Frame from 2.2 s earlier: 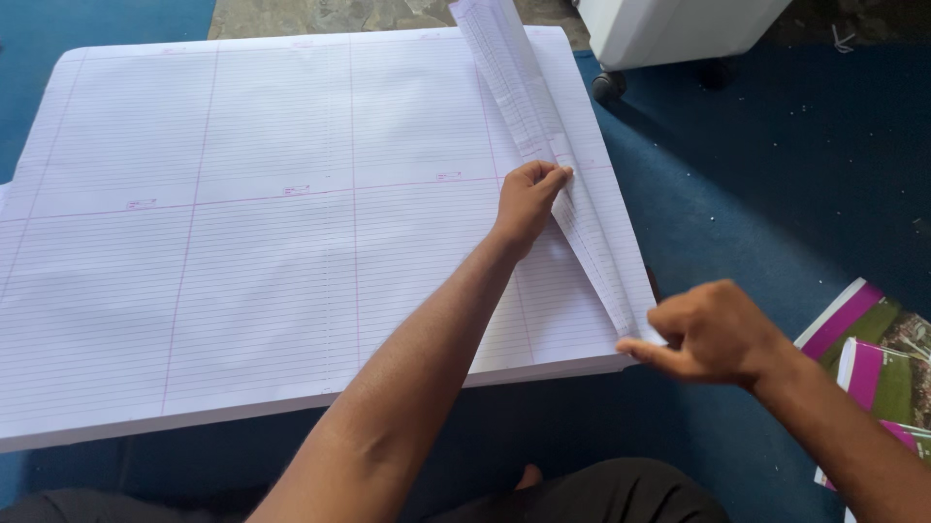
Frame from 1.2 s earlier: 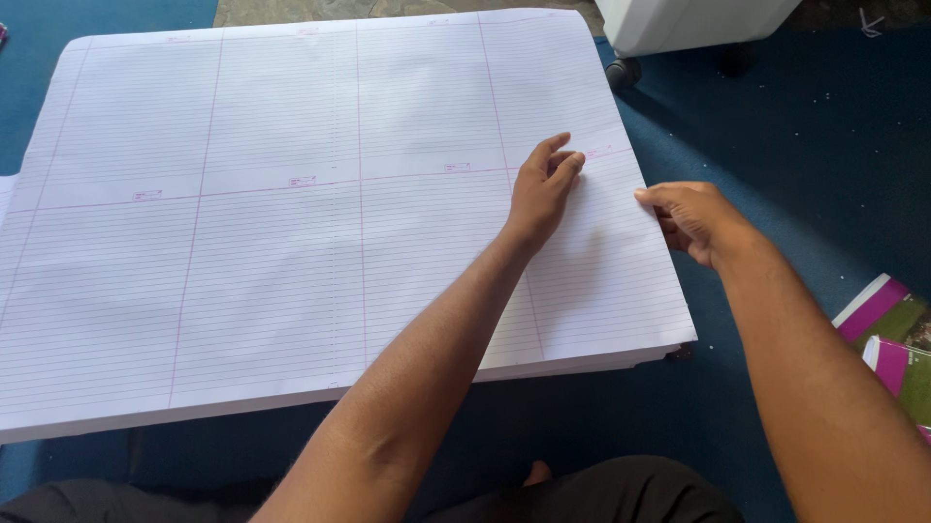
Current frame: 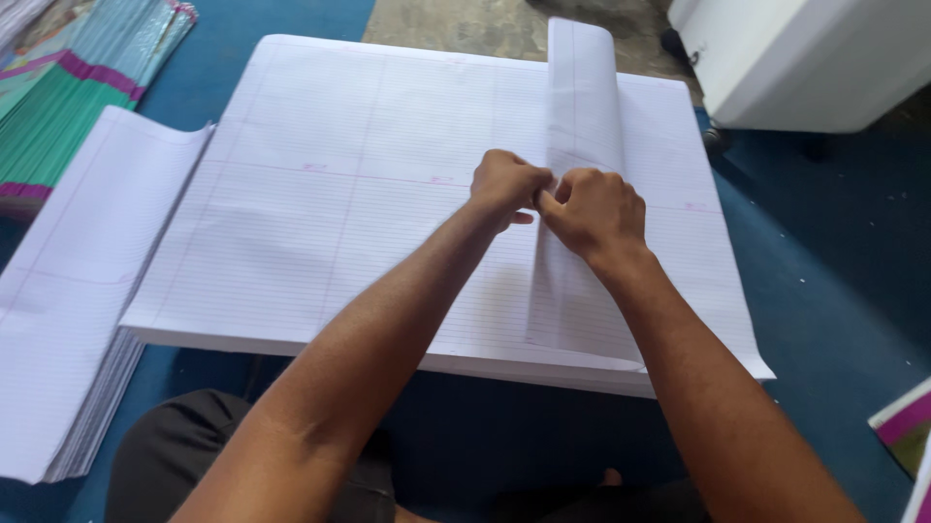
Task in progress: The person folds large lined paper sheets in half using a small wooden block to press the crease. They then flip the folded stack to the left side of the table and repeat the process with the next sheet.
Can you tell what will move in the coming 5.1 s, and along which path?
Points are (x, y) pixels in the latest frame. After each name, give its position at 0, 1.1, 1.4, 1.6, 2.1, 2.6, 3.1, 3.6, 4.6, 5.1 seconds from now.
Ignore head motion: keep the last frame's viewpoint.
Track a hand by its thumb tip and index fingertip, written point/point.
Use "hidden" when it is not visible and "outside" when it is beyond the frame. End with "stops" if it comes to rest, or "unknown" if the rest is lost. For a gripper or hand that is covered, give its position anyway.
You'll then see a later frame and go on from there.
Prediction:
large lined paper sheets: (429, 200) (367, 185) (341, 186) (337, 189) (333, 187) (336, 184) (332, 187) (335, 187) (328, 200) (323, 192)
left hand: (549, 177)/(537, 184) (262, 176)/(248, 172) (225, 169)/(211, 169) (220, 169)/(207, 171) (216, 172)/(204, 173) (220, 175)/(205, 174) (202, 171)/(200, 168) (197, 171)/(202, 172) (385, 243)/(374, 194) (378, 247)/(372, 189)
right hand: (538, 198)/(564, 206) (433, 207)/(476, 156) (413, 209)/(453, 157) (409, 209)/(448, 157) (413, 190)/(438, 154) (436, 169)/(467, 146) (437, 176)/(467, 147) (435, 190)/(467, 152) (518, 208)/(520, 179) (737, 298)/(735, 279)

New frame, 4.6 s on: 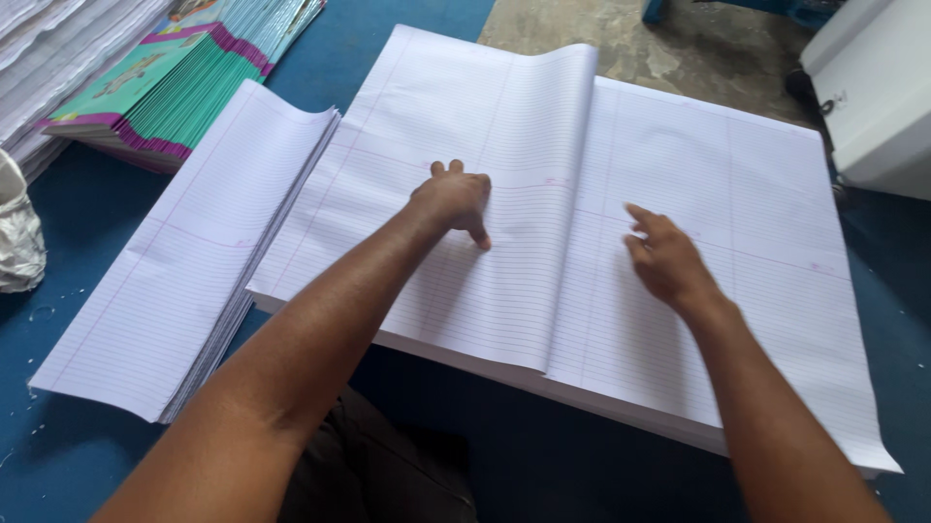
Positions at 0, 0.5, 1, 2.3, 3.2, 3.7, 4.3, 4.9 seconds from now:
small dark wooden block: hidden (838, 487) hidden (743, 253) (555, 265) (578, 179) (592, 110) (603, 79)
right hand: (627, 236)/(631, 206) (847, 363)/(845, 343) (836, 430)/(839, 426) (740, 269)/(737, 216) (559, 280)/(548, 248) (583, 196)/(581, 167) (592, 129)/(601, 105) (599, 99)/(618, 78)

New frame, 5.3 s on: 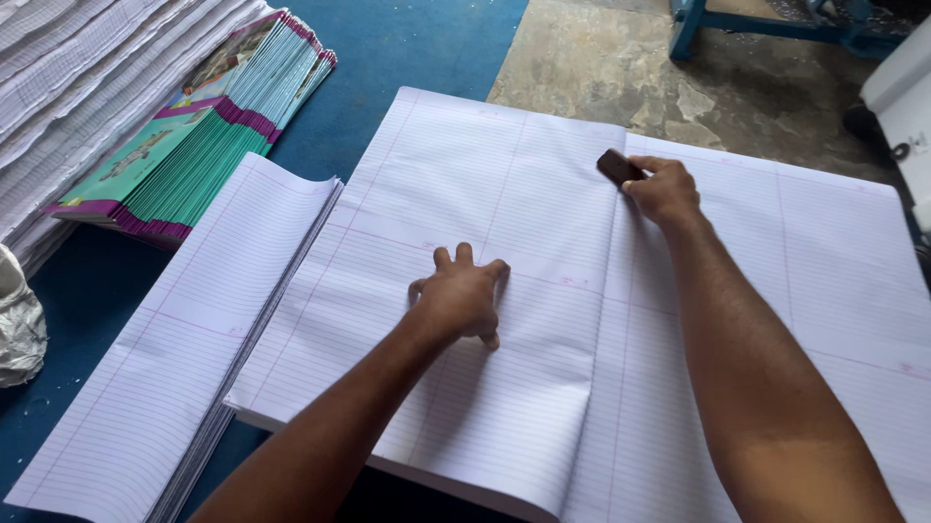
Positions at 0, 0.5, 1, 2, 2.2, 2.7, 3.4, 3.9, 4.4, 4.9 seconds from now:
large lined paper sheets: (458, 283) (456, 279) (455, 273) (455, 278) (455, 275) (455, 275) (453, 273) (463, 270) (484, 272) (517, 280)
small dark wooden block: (623, 171) (614, 225) (596, 288) (583, 474) (584, 487) (713, 378) (769, 382) stops
left hand: (499, 351)/(503, 276) (502, 349)/(505, 272) (503, 341)/(499, 267) (502, 335)/(496, 269) (502, 334)/(497, 267) (502, 335)/(495, 269) (505, 337)/(495, 271) (506, 335)/(490, 271) (402, 261)/(379, 247) (402, 264)/(395, 258)
right hand: (623, 189)/(632, 160) (614, 241)/(621, 207) (601, 304)/(594, 270) (597, 482)/(568, 451) (604, 495)/(574, 465) (707, 369)/(704, 336) (657, 325)/(677, 309) (584, 285)/(591, 293) (627, 286)/(627, 289) (670, 279)/(670, 280)

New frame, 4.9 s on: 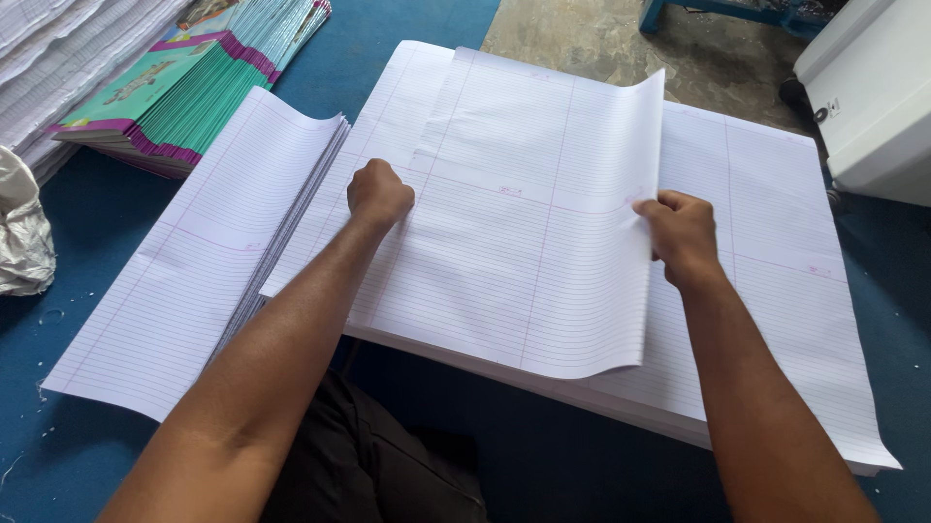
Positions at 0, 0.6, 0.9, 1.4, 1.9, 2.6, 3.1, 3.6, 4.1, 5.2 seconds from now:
large lined paper sheets: (509, 211) (497, 204) (485, 203) (471, 196) (463, 196) (462, 197) (465, 197) stops
small dark wooden block: (714, 292) (714, 292) (714, 292) (714, 292) (714, 292) (714, 292) (714, 292) (714, 292) (714, 292) (505, 239)
left hand: (403, 199)/(395, 194) (396, 193)/(402, 195) (395, 196)/(404, 195) (416, 190)/(400, 188) (408, 193)/(399, 189) (401, 190)/(400, 185) (400, 187)/(401, 191) (414, 186)/(421, 181) (436, 221)/(444, 192) (454, 242)/(458, 176)
right hand: (640, 204)/(639, 208) (543, 217)/(569, 178) (508, 221)/(546, 180) (463, 211)/(502, 170) (455, 206)/(492, 169) (488, 195)/(508, 165) (488, 199)/(509, 170) (580, 216)/(588, 207) (706, 286)/(723, 283) (511, 255)/(503, 226)

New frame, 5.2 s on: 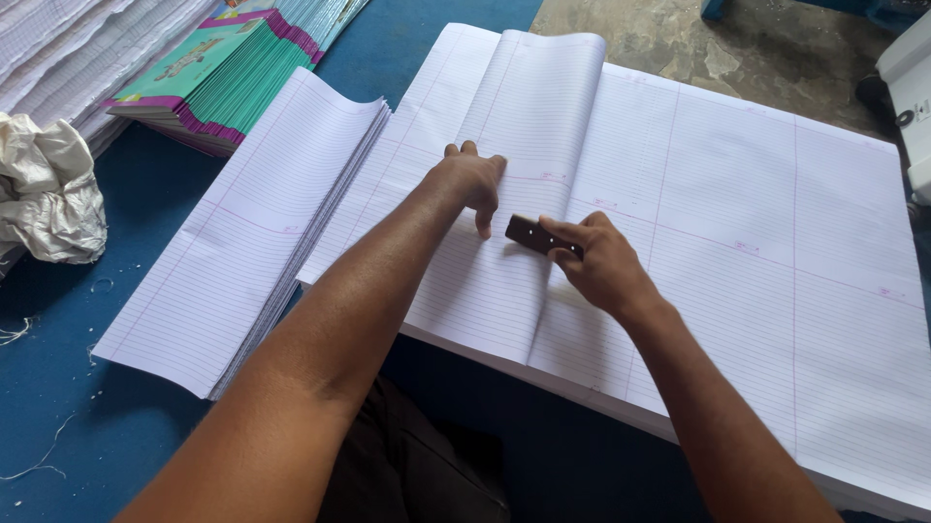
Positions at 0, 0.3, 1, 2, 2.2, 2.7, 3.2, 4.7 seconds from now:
large lined paper sheets: (509, 189) (507, 187) (509, 194) (510, 198) (511, 198) (512, 207) (514, 197) (509, 192)
small dark wooden block: (544, 240) (545, 243) (567, 146) (602, 67) (607, 64) (595, 103) (582, 160) (535, 349)
left hand: (489, 237)/(497, 167) (485, 241)/(514, 165) (484, 243)/(509, 169) (475, 246)/(506, 170) (475, 250)/(504, 172) (485, 249)/(499, 164) (489, 246)/(487, 179) (493, 235)/(472, 194)
right hand: (548, 255)/(542, 224) (552, 262)/(547, 229) (576, 166)/(572, 138) (607, 92)/(618, 67) (611, 91)/(626, 66) (602, 129)/(609, 101) (586, 180)/(585, 151) (549, 354)/(524, 330)

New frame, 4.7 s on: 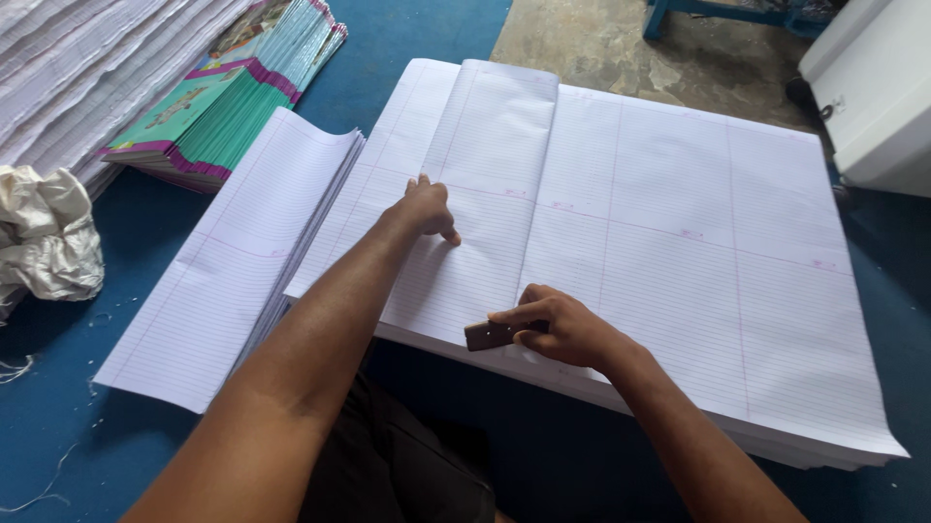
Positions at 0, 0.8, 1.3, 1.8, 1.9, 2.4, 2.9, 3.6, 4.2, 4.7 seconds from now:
large lined paper sheets: (473, 200) (476, 204) (484, 205) (474, 199) (472, 197) (530, 200) (635, 212) (587, 233) (489, 205) (329, 173)
small dark wooden block: (499, 334) (807, 322) hidden hidden hidden hidden (894, 484) (894, 484) hidden hidden
left hand: (460, 240)/(439, 205) (474, 253)/(479, 254) (534, 268)/(509, 235) (513, 244)/(497, 202) (506, 230)/(499, 196) (556, 200)/(550, 183) (630, 168)/(631, 163) (542, 238)/(531, 232) (454, 205)/(435, 176) (284, 182)/(281, 148)
right hand: (517, 342)/(492, 322) (802, 325)/(810, 291) (891, 423)/(906, 406) (870, 423)/(881, 419) (880, 421)/(897, 413) (811, 324)/(827, 300) (715, 299)/(692, 303) (634, 308)/(627, 302) (509, 268)/(519, 253) (312, 253)/(348, 233)

